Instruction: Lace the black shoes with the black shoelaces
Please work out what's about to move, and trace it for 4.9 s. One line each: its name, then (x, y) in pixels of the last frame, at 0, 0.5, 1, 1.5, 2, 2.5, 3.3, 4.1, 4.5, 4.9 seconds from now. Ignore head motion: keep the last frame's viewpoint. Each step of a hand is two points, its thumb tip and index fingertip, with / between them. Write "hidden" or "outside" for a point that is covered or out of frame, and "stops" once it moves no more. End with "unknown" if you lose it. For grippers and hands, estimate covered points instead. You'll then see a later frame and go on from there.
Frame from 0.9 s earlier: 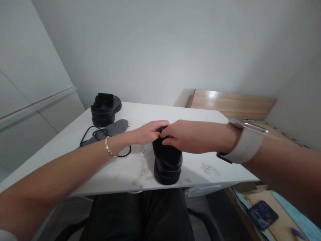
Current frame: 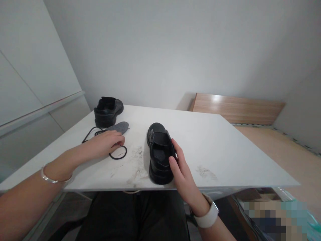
black shoelace: (117, 150) (132, 139) (166, 123) (167, 107) (168, 128) (163, 132) (162, 132) stops
left hand: (122, 145)/(122, 147) (135, 126)/(140, 124) (116, 118)/(116, 119) (91, 97)/(88, 84) (104, 94)/(107, 97) (116, 100)/(119, 103) (151, 131)/(152, 132) (148, 133)/(148, 136) stops
right hand: (170, 158)/(173, 141) (135, 149)/(147, 119) (215, 127)/(214, 124) (247, 139)/(250, 128) (227, 113)/(218, 113) (215, 112)/(205, 115) (170, 127)/(170, 127) (168, 129)/(170, 131) (169, 132)/(170, 133) (169, 133)/(170, 134)

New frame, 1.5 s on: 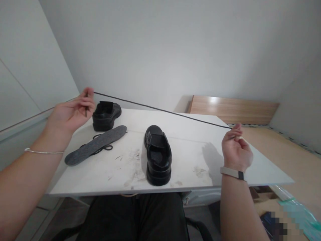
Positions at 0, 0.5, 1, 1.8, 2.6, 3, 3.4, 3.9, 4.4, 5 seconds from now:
black shoelace: (161, 110) (164, 129) (159, 134) (158, 134) (157, 133) stops
left hand: (88, 102)/(85, 89) (102, 98)/(104, 101) (114, 104)/(117, 107) (148, 133)/(149, 134) (144, 136)/(145, 139) (146, 136)/(146, 138) (147, 136)/(147, 138) (146, 135)/(153, 132) (146, 136)/(154, 133) (153, 139)/(154, 135)
right hand: (240, 139)/(243, 127) (221, 114)/(213, 115) (210, 113)/(200, 117) (167, 129)/(166, 129) (164, 131)/(166, 132) (165, 134)/(166, 134) (165, 134)/(166, 135) (164, 134)/(165, 135) (166, 136)/(167, 136) (167, 138)/(166, 138)

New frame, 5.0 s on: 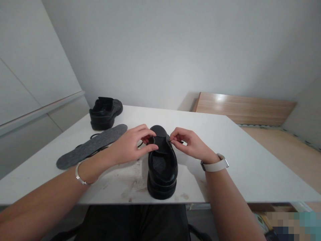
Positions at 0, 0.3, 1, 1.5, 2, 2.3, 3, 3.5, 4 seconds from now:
black shoelace: (162, 137) (161, 137) (161, 137) (162, 137) (159, 137) (158, 137) (143, 147) (141, 146) (142, 150)
left hand: (156, 145)/(157, 138) (149, 141)/(155, 141) (147, 142)/(155, 138) (151, 139)/(155, 137) (147, 140)/(149, 139) (149, 136)/(147, 138) (153, 136)/(150, 139) (152, 136)/(150, 138) (159, 135)/(155, 138)
right hand: (172, 143)/(172, 143) (172, 142)/(172, 142) (173, 137)/(172, 138) (171, 137)/(170, 138) (171, 137)/(170, 139) (172, 137)/(170, 138) (172, 137)/(170, 139) (172, 137)/(170, 138) (165, 138)/(167, 142)

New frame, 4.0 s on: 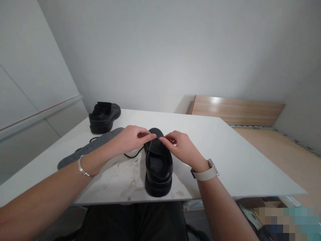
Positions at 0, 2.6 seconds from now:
black shoelace: (139, 151) (151, 124)
left hand: (155, 136)/(152, 140) (150, 137)/(143, 140)
right hand: (161, 139)/(163, 143) (151, 108)/(154, 111)

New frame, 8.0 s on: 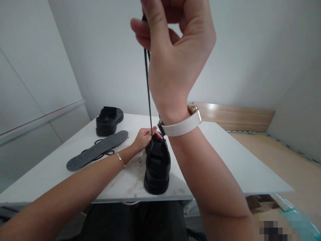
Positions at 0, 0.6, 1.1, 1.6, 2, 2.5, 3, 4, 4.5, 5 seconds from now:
black shoelace: (148, 84) (159, 76) (166, 83) (161, 84) (163, 93) (160, 97) (156, 132) (156, 139) stops
left hand: (157, 126)/(161, 137) (165, 145)/(166, 140) (160, 101)/(161, 93) (167, 39)/(159, 47) (158, 34)/(172, 58) (177, 53)/(167, 52) (113, 59)/(115, 62) (147, 140)/(147, 141) stops
right hand: outside outside outside outside outside/(161, 5) (170, 56)/(156, 53) (229, 85)/(215, 87) (172, 144)/(170, 145) (168, 143)/(165, 145) (168, 143)/(164, 144)

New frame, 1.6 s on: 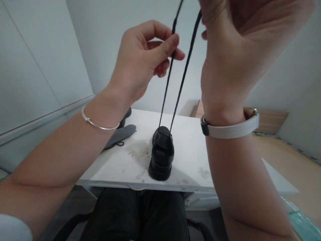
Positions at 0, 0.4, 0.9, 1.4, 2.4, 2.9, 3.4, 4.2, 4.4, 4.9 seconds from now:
black shoelace: (174, 80) (176, 89) (173, 92) (165, 125) (163, 133) (162, 133) (163, 133) (161, 135) (161, 135) (164, 135)
left hand: (182, 40)/(175, 47) (175, 36)/(187, 58) (193, 55)/(182, 53) (130, 57)/(131, 60) (155, 133)/(154, 135) (155, 134)/(155, 135) (154, 134)/(155, 135) (155, 134)/(156, 136) (155, 134)/(157, 135) (161, 141)/(161, 135)
right hand: outside (189, 8)/(182, 14) (185, 56)/(172, 53) (238, 83)/(224, 85) (177, 138)/(175, 140) (174, 138)/(171, 139) (174, 138)/(170, 138) (166, 142)/(169, 140) (169, 141)/(169, 139) (171, 141)/(169, 140)

